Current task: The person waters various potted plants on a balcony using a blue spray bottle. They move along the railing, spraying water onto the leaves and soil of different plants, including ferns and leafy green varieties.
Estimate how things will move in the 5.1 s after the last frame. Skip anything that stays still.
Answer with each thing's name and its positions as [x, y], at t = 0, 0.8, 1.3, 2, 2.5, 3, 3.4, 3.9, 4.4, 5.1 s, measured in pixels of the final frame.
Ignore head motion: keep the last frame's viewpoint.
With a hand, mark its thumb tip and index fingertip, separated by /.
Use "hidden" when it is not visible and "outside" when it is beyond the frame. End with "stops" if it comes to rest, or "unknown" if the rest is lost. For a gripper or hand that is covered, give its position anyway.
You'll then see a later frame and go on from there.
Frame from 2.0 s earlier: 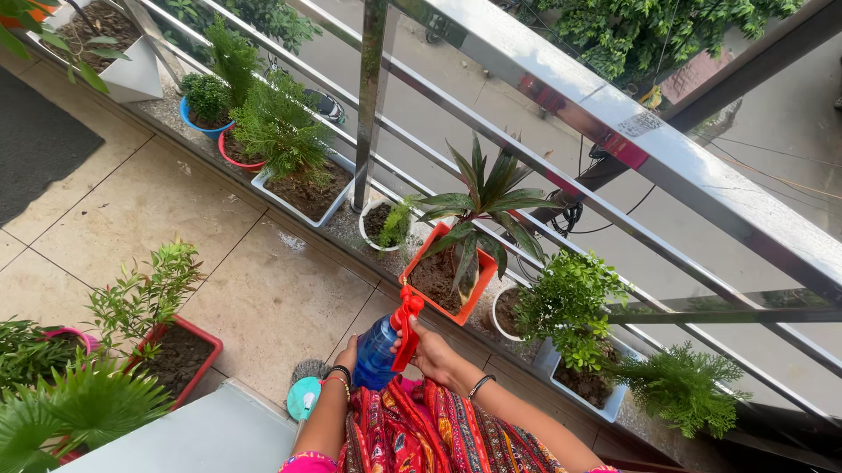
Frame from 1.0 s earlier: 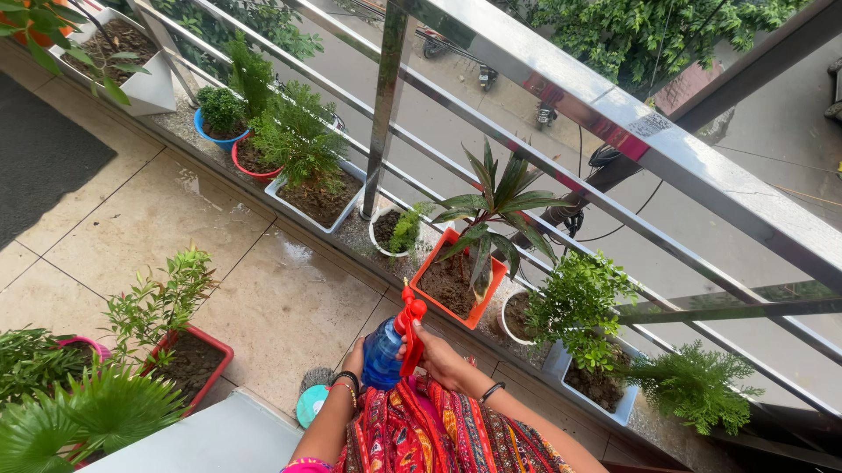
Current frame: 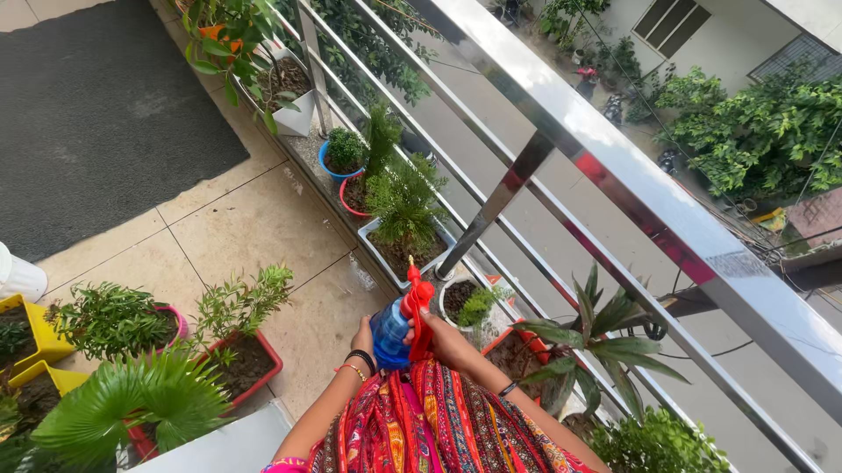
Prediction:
blue spray bottle with red pump top: [399, 326] [392, 301] [345, 303] [360, 307] [376, 327] [379, 330] [364, 299] [341, 259] [323, 247] [311, 260]
left hand: [369, 312]/[387, 319] [372, 276]/[388, 299] [328, 274]/[352, 304] [353, 286]/[376, 308] [365, 305]/[389, 328] [367, 309]/[391, 328] [341, 277]/[364, 294] [325, 234]/[338, 259] [313, 223]/[329, 247] [303, 241]/[317, 267]
right hand: [426, 309]/[412, 326] [423, 293]/[406, 301] [365, 303]/[352, 312] [384, 303]/[370, 314] [406, 322]/[389, 333] [412, 327]/[392, 339] [392, 294]/[375, 302] [367, 254]/[350, 260] [350, 244]/[333, 249] [335, 248]/[318, 256]

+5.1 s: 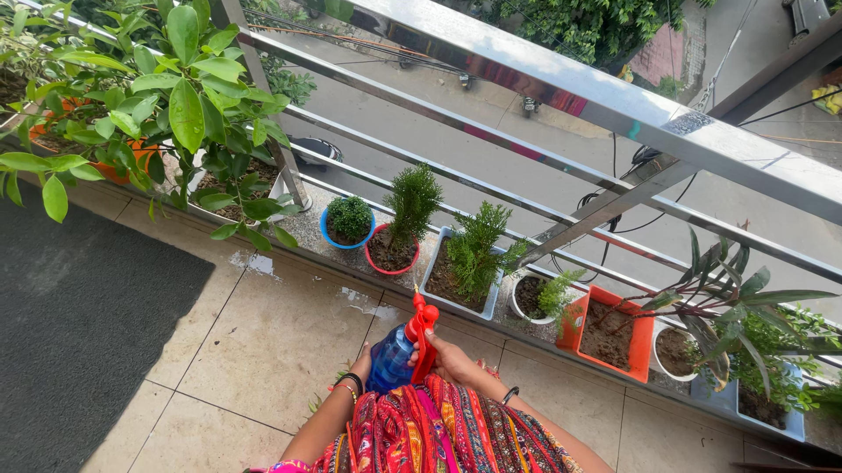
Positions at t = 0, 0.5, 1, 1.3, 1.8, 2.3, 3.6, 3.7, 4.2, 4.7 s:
blue spray bottle with red pump top: [399, 352] [391, 368] [391, 371] [395, 376] [389, 376] [397, 371] [377, 343] stops
left hand: [369, 336]/[394, 351] [362, 355]/[383, 372] [360, 359]/[371, 378] [363, 364]/[371, 385] [358, 366]/[370, 386] [365, 358]/[370, 379] [349, 333]/[378, 342] [346, 334]/[373, 345] stops
right hand: [431, 331]/[415, 348] [421, 345]/[408, 361] [419, 346]/[407, 365] [422, 350]/[408, 367] [413, 347]/[401, 368] [422, 343]/[409, 362] [399, 313]/[388, 331] stops

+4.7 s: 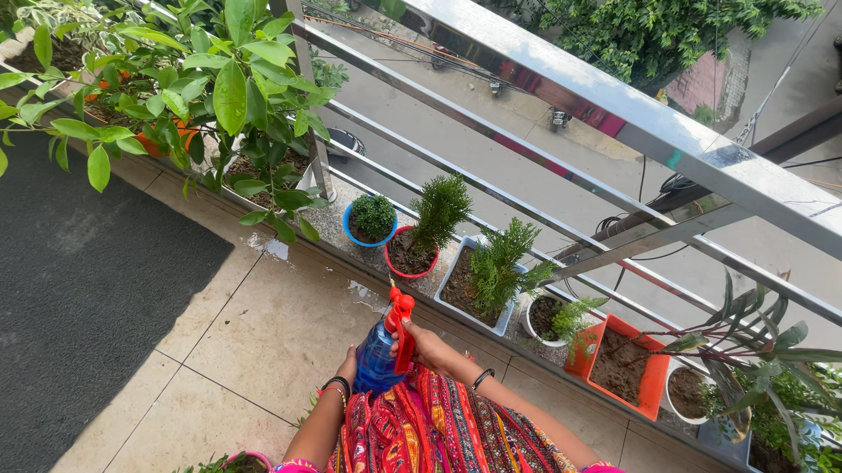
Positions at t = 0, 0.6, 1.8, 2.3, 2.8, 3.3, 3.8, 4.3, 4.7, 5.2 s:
blue spray bottle with red pump top: [384, 348] [386, 346] [364, 307] [344, 268] [281, 212] [250, 218] [218, 246] [131, 278] [59, 290] [40, 259]
left hand: [354, 338]/[381, 350] [356, 333]/[381, 346] [321, 299]/[347, 304] [295, 269]/[330, 272] [250, 212]/[280, 217] [242, 200]/[271, 212] [242, 224]/[267, 244] [176, 246]/[203, 282] [108, 258]/[133, 285] [96, 231]/[115, 263]
right hand: [408, 320]/[394, 338] [412, 316]/[396, 334] [402, 289]/[387, 309] [393, 242]/[374, 271] [299, 182]/[288, 220] [246, 213]/[233, 230] [169, 250]/[160, 255] [50, 293]/[48, 292] outside outside

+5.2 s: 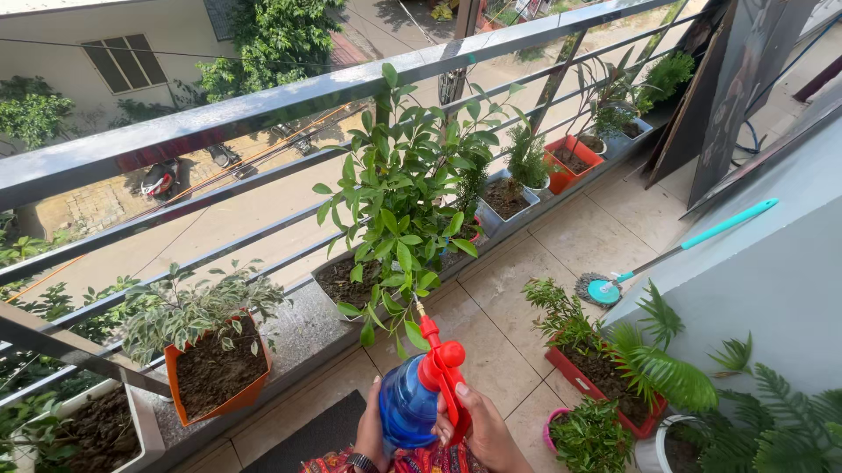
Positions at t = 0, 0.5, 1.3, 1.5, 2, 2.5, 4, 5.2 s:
blue spray bottle with red pump top: [417, 393] [376, 384] [440, 332] [434, 344] [349, 398] [336, 396] [336, 363] [340, 359]
left hand: [375, 382]/[401, 387] [345, 365]/[372, 373] [397, 323]/[414, 335] [395, 331]/[419, 337] [320, 388]/[344, 394] [314, 386]/[345, 403] [320, 352]/[339, 381] [324, 343]/[325, 373]
right hand: [463, 384]/[443, 408] [417, 373]/[391, 391] [499, 325]/[466, 339] [489, 340]/[455, 355] [372, 387]/[357, 407] [355, 356]/[342, 375] [365, 325]/[347, 344] [369, 324]/[352, 341]

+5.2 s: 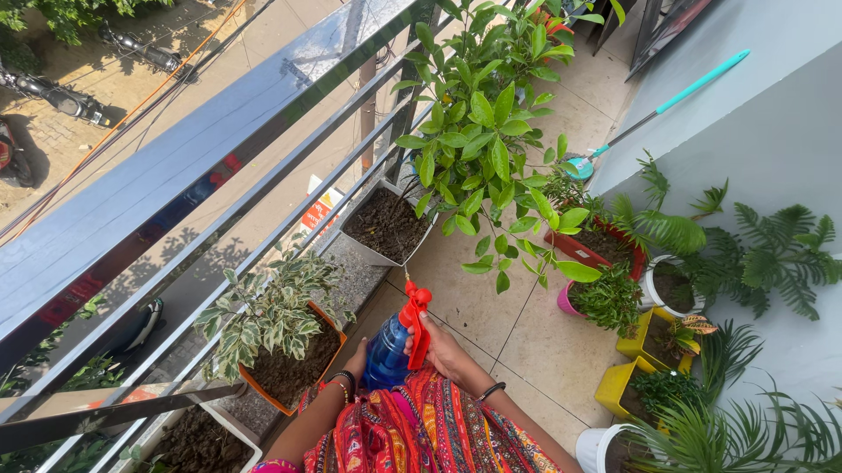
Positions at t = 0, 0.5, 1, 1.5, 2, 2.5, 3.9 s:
blue spray bottle with red pump top: [395, 346] [395, 342] [393, 345] [386, 352] [383, 353] [382, 351] [378, 364]
left hand: [367, 329]/[371, 353] [366, 326]/[368, 352] [364, 328]/[366, 354] [358, 337]/[367, 358] [355, 341]/[363, 357] [355, 336]/[368, 352] [340, 349]/[356, 369]
right hand: [426, 312]/[410, 332] [427, 311]/[412, 330] [426, 311]/[410, 331] [417, 316]/[400, 338] [411, 316]/[396, 339] [412, 315]/[397, 337] [406, 345]/[390, 360]

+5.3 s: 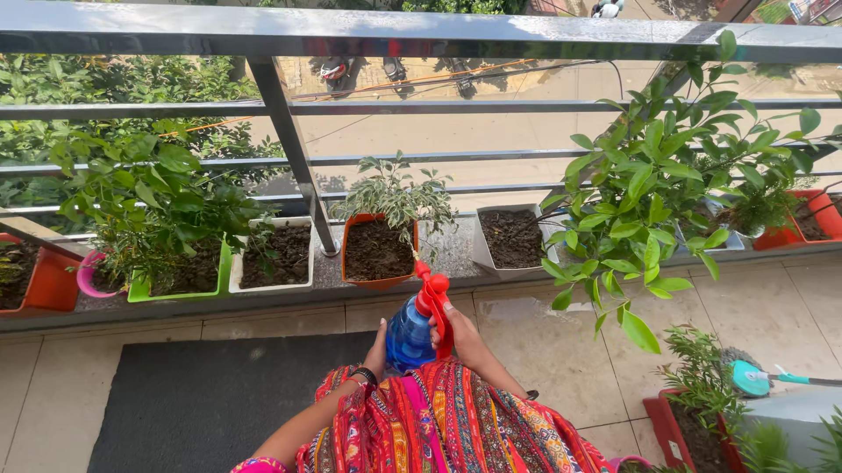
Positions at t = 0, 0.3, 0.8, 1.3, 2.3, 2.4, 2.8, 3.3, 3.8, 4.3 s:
blue spray bottle with red pump top: [414, 328] [421, 323] [434, 332] [442, 337] [401, 339] [396, 339] [380, 335] [400, 332] [453, 327] [458, 324]
left hand: [383, 316]/[408, 327] [391, 310]/[409, 326] [405, 317]/[425, 334] [416, 318]/[440, 338] [372, 323]/[396, 339] [368, 323]/[388, 339] [350, 322]/[375, 334] [366, 319]/[390, 333] [418, 313]/[436, 326] [423, 314]/[442, 323]
right hand: [450, 306]/[434, 324] [457, 304]/[440, 322] [473, 311]/[453, 330] [487, 318]/[463, 334] [433, 322]/[417, 337] [429, 320]/[413, 337] [409, 314]/[395, 333] [435, 305]/[419, 326] [492, 300]/[469, 320] [497, 301]/[479, 320]

